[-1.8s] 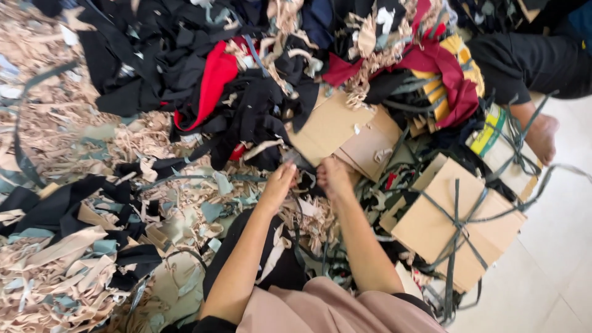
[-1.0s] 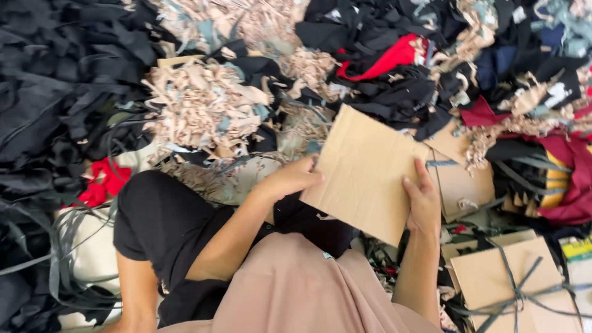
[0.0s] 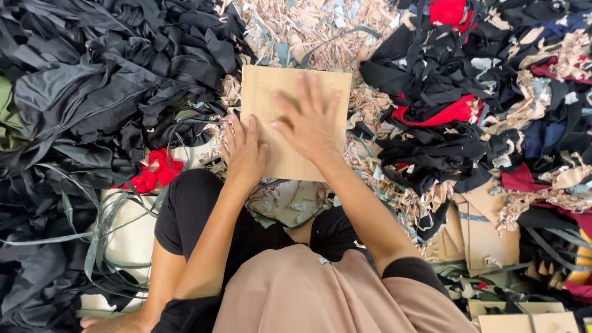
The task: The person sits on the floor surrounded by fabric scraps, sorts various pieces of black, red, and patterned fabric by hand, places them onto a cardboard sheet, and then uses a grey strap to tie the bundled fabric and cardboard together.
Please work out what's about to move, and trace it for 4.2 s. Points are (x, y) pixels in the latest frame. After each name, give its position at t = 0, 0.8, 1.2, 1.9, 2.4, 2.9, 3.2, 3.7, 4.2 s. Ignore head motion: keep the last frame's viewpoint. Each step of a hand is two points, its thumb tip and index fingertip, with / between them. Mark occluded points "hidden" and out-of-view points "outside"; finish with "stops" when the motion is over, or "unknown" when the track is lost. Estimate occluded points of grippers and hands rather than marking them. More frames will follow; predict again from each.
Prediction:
square cardboard sheet: (294, 122) (284, 119) (286, 118) (286, 115) (290, 109) (288, 114) (288, 114) (297, 121) (301, 115)
wide red fabric strip: (444, 113) (444, 113) (444, 113) (444, 113) (444, 113) (444, 113) (444, 113) (470, 115) (432, 154)
left hand: (265, 146)/(251, 118) (268, 118)/(256, 99) (271, 118)/(257, 97) (270, 118)/(255, 97) (278, 113)/(267, 91) (277, 112)/(266, 93) (279, 116)/(263, 97) (311, 131)/(300, 107) (347, 144)/(348, 123)
right hand: (270, 120)/(271, 94) (270, 112)/(265, 93) (279, 110)/(272, 95) (336, 97)/(337, 93) (321, 91)/(343, 67) (292, 105)/(297, 87) (363, 96)/(366, 88) (440, 131)/(437, 126) (467, 185)/(469, 175)

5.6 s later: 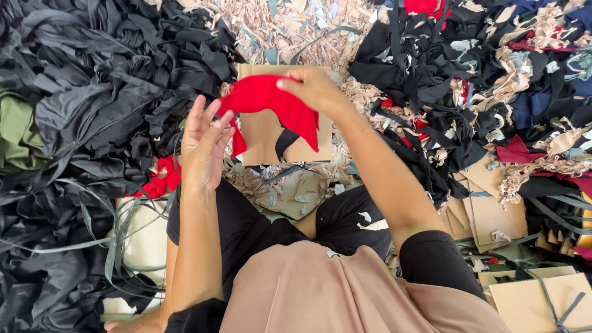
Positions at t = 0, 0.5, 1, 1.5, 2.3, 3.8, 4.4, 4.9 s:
wide red fabric strip: (266, 97) (272, 93) (284, 104) (262, 100) (264, 105) stops
black fabric strip: (286, 141) (280, 148) (271, 189) (271, 189) (271, 189) (268, 190) (300, 147) (308, 136)
left hand: (220, 124)/(199, 97) (274, 126)/(264, 91) (266, 135)/(281, 119) (251, 151)/(238, 130) (227, 179)/(227, 165) (245, 185)/(243, 172) (302, 156)/(301, 128) (297, 162)/(300, 151)
right hand: (281, 89)/(285, 94) (279, 63)/(277, 75) (288, 52)/(282, 48) (276, 67)/(279, 62) (267, 150)/(277, 144) (277, 182)/(279, 183) (306, 121)/(305, 118) (322, 96)/(322, 98)

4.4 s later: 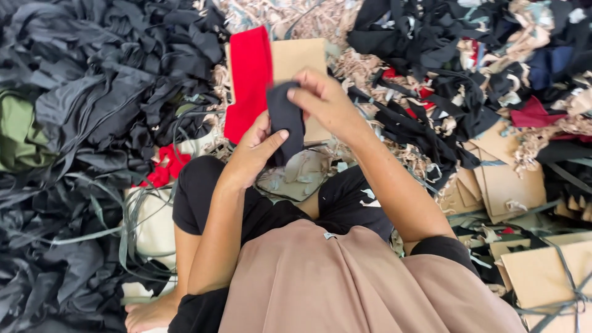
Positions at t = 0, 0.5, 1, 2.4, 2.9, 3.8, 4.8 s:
black fabric strip: (285, 122) (298, 111) (290, 86) (317, 139) (304, 151) (307, 157) (316, 152)
left hand: (287, 131)/(286, 102) (287, 138)/(290, 128) (271, 132)/(267, 114) (291, 138)/(297, 131) (296, 150)/(301, 142) (302, 153)/(303, 153) (280, 148)/(285, 147)
right hand: (288, 94)/(288, 91) (309, 67)/(310, 70) (293, 39)/(293, 36) (320, 131)/(329, 130) (325, 162)/(317, 163) (323, 147)/(319, 149) (339, 130)/(337, 131)

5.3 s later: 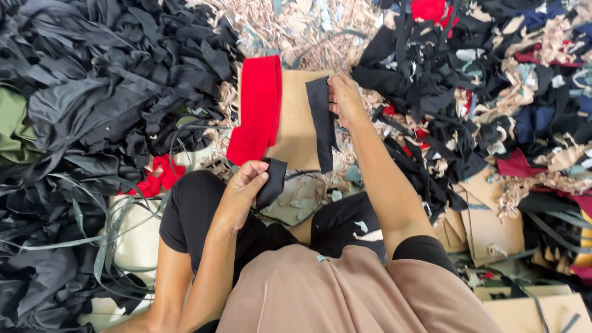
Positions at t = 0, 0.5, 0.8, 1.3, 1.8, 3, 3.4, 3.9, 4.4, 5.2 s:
black fabric strip: (322, 120) (319, 115) (325, 108) stops
black fabric strip: (272, 181) (280, 141) (289, 143) (298, 165) (293, 166) (309, 107) stops
black fabric strip: hidden hidden hidden hidden (281, 170) (280, 110) stops
left hand: (267, 176)/(267, 169) (272, 134)/(271, 126) (281, 140)/(280, 131) (291, 160)/(291, 150) (275, 159)/(276, 148) (269, 112)/(268, 93) (234, 130)/(236, 118) (246, 143)/(249, 127) (250, 148)/(252, 132) (368, 136)/(366, 119)
right hand: (327, 81)/(326, 82) (322, 69)/(326, 75) (305, 139)/(301, 140) (309, 160)/(305, 162) (314, 161)/(310, 165) (295, 109)/(288, 95) (294, 77)/(296, 64) (345, 142)/(346, 135) (316, 157)/(325, 158) (373, 137)/(375, 129)

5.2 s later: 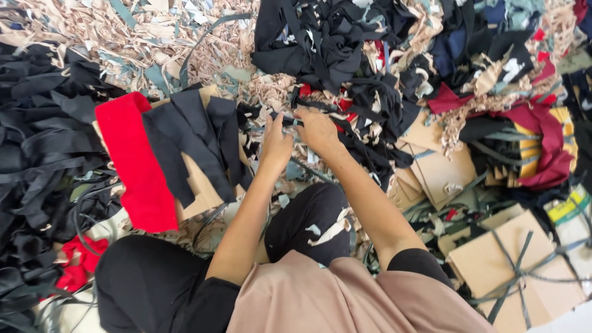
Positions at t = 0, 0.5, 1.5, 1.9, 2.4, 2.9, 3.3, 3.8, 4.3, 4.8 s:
square cardboard sheet: (190, 171) (190, 171) (190, 171) (190, 171) (190, 171) (190, 171) (190, 171) (190, 171) (198, 182) (202, 185)
bunch of beige fabric shreds: (278, 97) (269, 88) (253, 111) (163, 164) (163, 151) (165, 158) (165, 156) (172, 143) stops
left hand: (288, 134)/(281, 114) (276, 102)/(256, 81) (260, 122)/(250, 89) (162, 182)/(143, 154) (172, 187)/(144, 157) (168, 186)/(127, 157) (147, 199)/(122, 177) (116, 218)/(107, 196) (132, 216)/(123, 197) (141, 215)/(133, 197)
right hand: (298, 128)/(297, 117) (275, 106)/(262, 76) (263, 129)/(250, 100) (173, 178)/(157, 159) (166, 119)/(159, 114) (168, 136)/(162, 132) (156, 125)/(139, 122) (163, 211)/(171, 209) (175, 222)/(162, 220) (180, 225)/(164, 223)

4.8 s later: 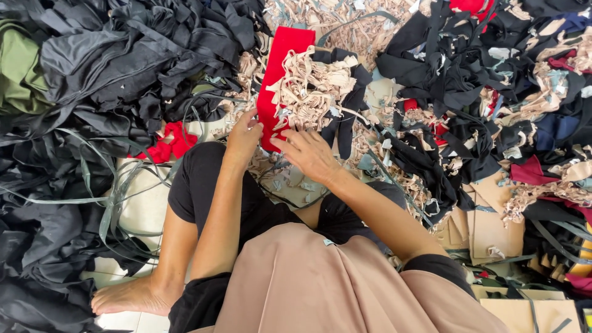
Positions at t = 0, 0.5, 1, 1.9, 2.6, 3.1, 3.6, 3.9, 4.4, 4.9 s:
left hand: (261, 125)/(257, 110) (268, 133)/(259, 118) (266, 122)/(265, 113) (261, 112)/(261, 102) (253, 114)/(243, 92) (343, 131)/(347, 103) (348, 122)/(358, 95) (358, 120)/(369, 96) (388, 140)/(391, 126) (392, 86)/(379, 69)
right hand: (282, 150)/(274, 141) (294, 159)/(291, 153) (347, 129)/(358, 112) (341, 127)/(350, 118) (348, 135)/(353, 128) (361, 128)/(363, 124) (425, 151)/(430, 144) (417, 133)/(414, 127) (370, 75)/(376, 59) (398, 78)/(388, 55)

